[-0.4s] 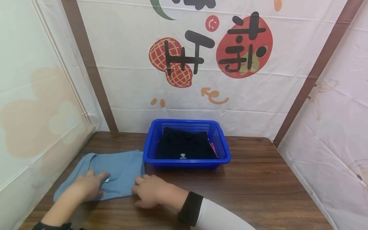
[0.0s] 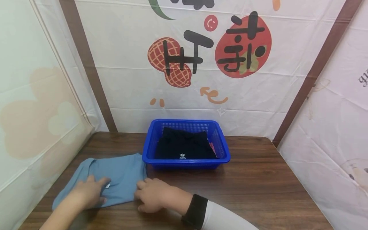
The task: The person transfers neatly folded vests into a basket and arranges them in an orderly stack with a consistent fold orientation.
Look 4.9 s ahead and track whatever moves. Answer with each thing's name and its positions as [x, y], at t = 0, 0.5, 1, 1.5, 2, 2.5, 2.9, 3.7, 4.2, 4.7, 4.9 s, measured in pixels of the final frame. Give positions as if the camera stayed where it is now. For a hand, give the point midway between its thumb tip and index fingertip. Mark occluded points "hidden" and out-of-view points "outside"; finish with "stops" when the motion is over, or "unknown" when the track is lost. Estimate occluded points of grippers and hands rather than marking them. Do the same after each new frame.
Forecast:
folded light blue vest: [108, 179] [108, 185] [112, 191] [117, 195] [121, 196] [130, 196] [138, 196] [151, 196] [159, 196] [168, 197] [173, 197]
left hand: [102, 191] [103, 198] [105, 204] [110, 207] [115, 208] [124, 207] [131, 207] [145, 207] [152, 207] [162, 207] [166, 207]
right hand: [129, 204] [132, 212] [136, 221] [141, 224] [146, 226] [154, 225] [163, 224] [176, 224] [184, 222] [194, 221] [198, 220]

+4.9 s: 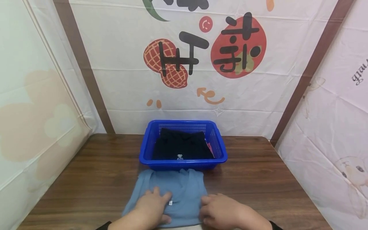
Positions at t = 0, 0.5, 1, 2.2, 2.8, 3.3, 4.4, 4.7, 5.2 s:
folded light blue vest: [170, 197] [177, 197] [184, 196] [187, 196] stops
left hand: [163, 208] [171, 208] [178, 208] [175, 200] [152, 182] [151, 185] [153, 187] [153, 185] [154, 184]
right hand: [195, 221] [202, 220] [209, 220] [208, 208] [205, 174] [203, 186] [200, 185] [200, 183] [201, 180]

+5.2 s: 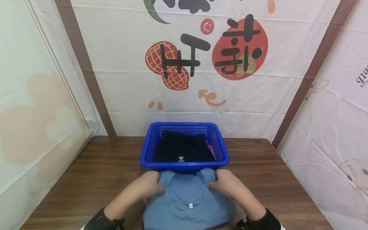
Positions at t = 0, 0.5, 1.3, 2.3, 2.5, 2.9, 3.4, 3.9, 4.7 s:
folded light blue vest: [189, 200] [189, 200] [188, 196] [190, 175] [190, 170] [190, 162] [189, 157] [187, 151] [186, 142]
left hand: [155, 187] [155, 185] [152, 179] [153, 157] [154, 151] [154, 144] [154, 140] [153, 137] [155, 126]
right hand: [203, 182] [206, 181] [209, 177] [211, 158] [210, 154] [209, 147] [206, 143] [203, 138] [200, 129]

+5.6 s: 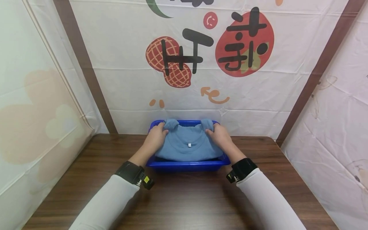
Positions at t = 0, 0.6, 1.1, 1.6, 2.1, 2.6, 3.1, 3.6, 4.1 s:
left hand: [159, 126] [160, 128] [160, 130] [158, 131] [156, 132] [153, 132] [154, 132] [159, 133] [160, 135]
right hand: [202, 130] [200, 132] [199, 134] [199, 136] [201, 137] [201, 139] [200, 142] [201, 138] [200, 134]

